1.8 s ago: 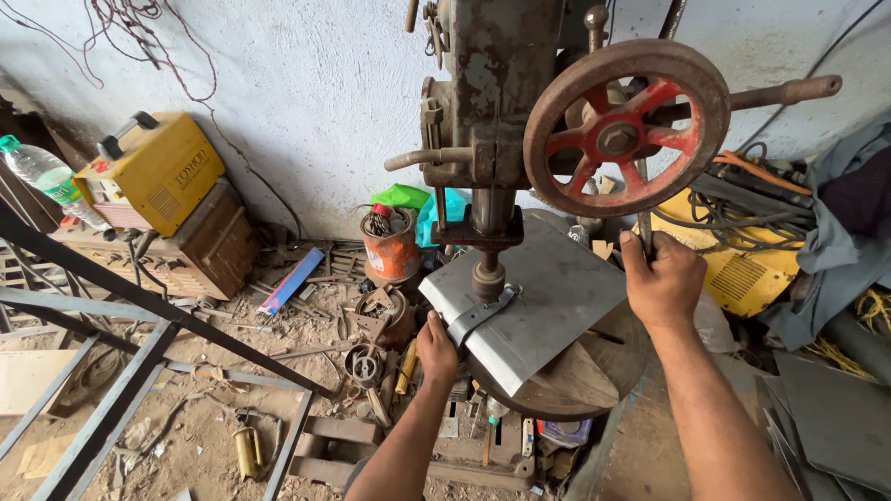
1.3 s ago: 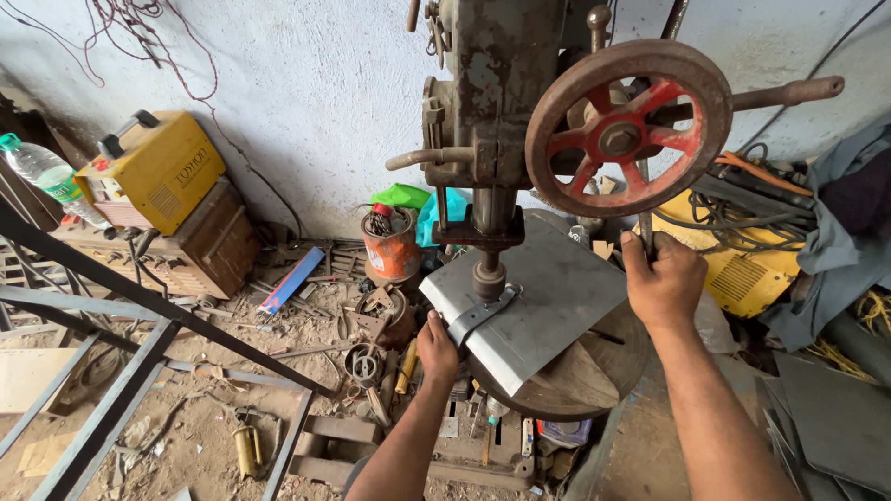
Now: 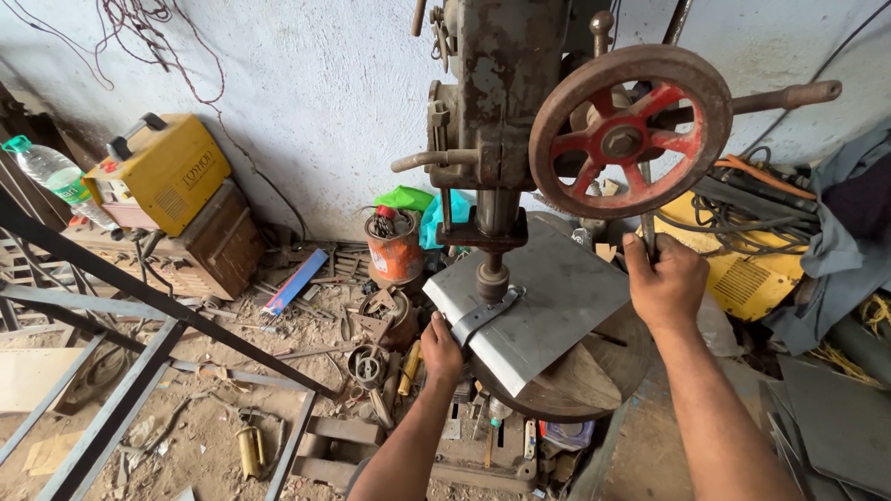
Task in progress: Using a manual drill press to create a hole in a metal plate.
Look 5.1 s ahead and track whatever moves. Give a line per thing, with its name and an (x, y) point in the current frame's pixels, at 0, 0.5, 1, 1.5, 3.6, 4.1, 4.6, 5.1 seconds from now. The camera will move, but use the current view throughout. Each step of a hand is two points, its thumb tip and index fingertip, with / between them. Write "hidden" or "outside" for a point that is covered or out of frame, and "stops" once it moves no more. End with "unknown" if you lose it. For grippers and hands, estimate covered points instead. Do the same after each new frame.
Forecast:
drill press feed lever: (647, 231) (647, 231) (648, 234) (667, 230) hidden hidden (784, 187) (709, 204)
right hand: (627, 235)/(646, 266) (627, 237)/(646, 265) (624, 240)/(638, 257) (641, 254)/(642, 267) unknown

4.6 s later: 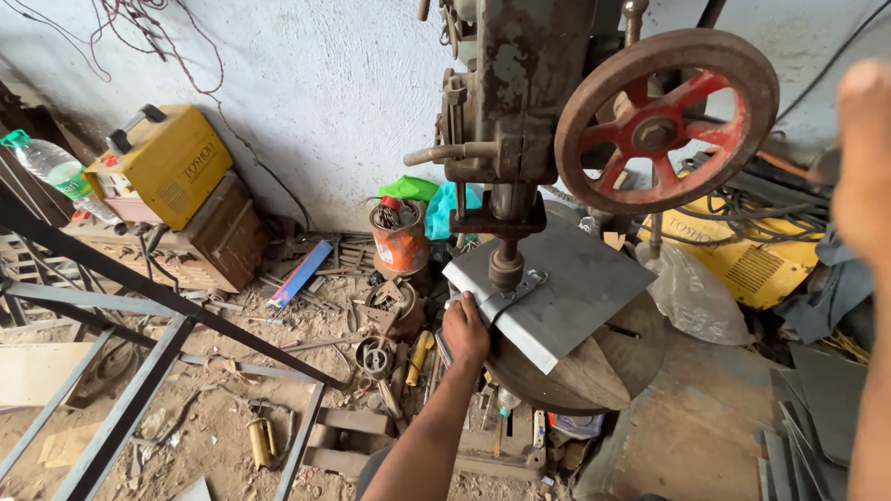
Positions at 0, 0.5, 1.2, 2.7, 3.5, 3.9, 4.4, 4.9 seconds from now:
drill press feed lever: (824, 167) (748, 186) (721, 183) (727, 188) (726, 193) (723, 189) (726, 189) (731, 191)
right hand: (851, 111)/(832, 151) (740, 198)/(744, 181) (709, 207)/(728, 228) (682, 216)/(725, 207) (674, 217)/(724, 220) (668, 220)/(731, 245) (669, 223)/(737, 254) (676, 222)/(714, 210)

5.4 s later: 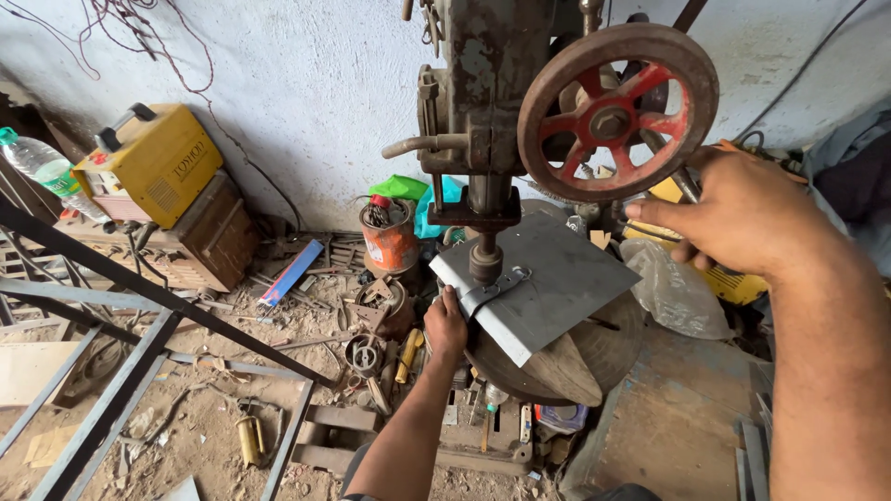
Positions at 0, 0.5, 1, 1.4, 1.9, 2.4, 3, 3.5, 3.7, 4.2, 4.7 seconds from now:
right hand: (628, 215)/(665, 210) (627, 215)/(675, 218) (631, 211)/(671, 212) (634, 207)/(674, 198) (645, 204)/(669, 185) (632, 217)/(665, 179) (630, 220)/(667, 176) (632, 220)/(670, 173) (636, 218)/(672, 175) (656, 207)/(666, 190) (639, 217)/(661, 194)

